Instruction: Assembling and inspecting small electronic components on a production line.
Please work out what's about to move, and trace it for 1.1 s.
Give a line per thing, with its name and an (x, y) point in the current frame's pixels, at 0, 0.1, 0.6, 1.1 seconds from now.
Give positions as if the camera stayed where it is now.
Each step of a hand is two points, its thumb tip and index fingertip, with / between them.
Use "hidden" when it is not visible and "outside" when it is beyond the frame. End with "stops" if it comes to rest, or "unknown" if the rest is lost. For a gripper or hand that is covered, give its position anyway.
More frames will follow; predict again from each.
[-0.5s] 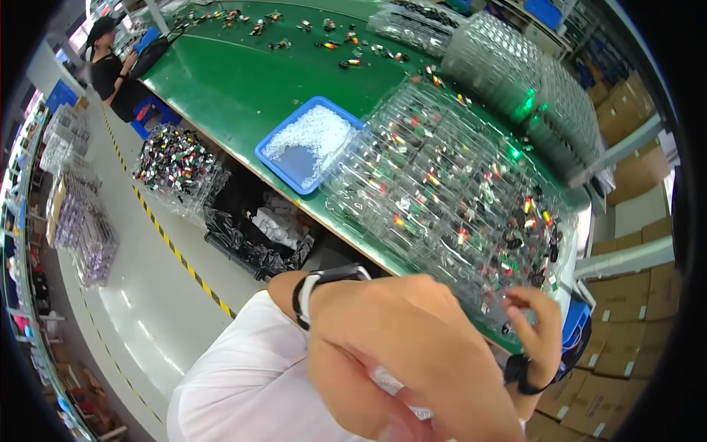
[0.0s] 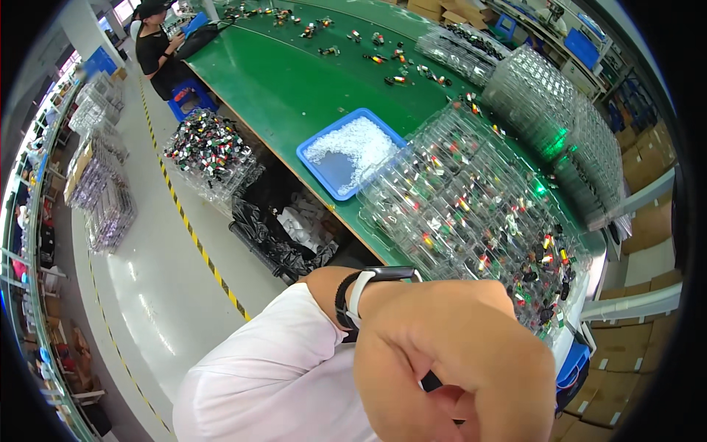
left hand: outside outside (354, 201)/(355, 217) (348, 178)/(340, 198)
right hand: (435, 359)/(436, 352) (433, 349)/(435, 344) (443, 322)/(446, 329) (449, 320)/(453, 330)

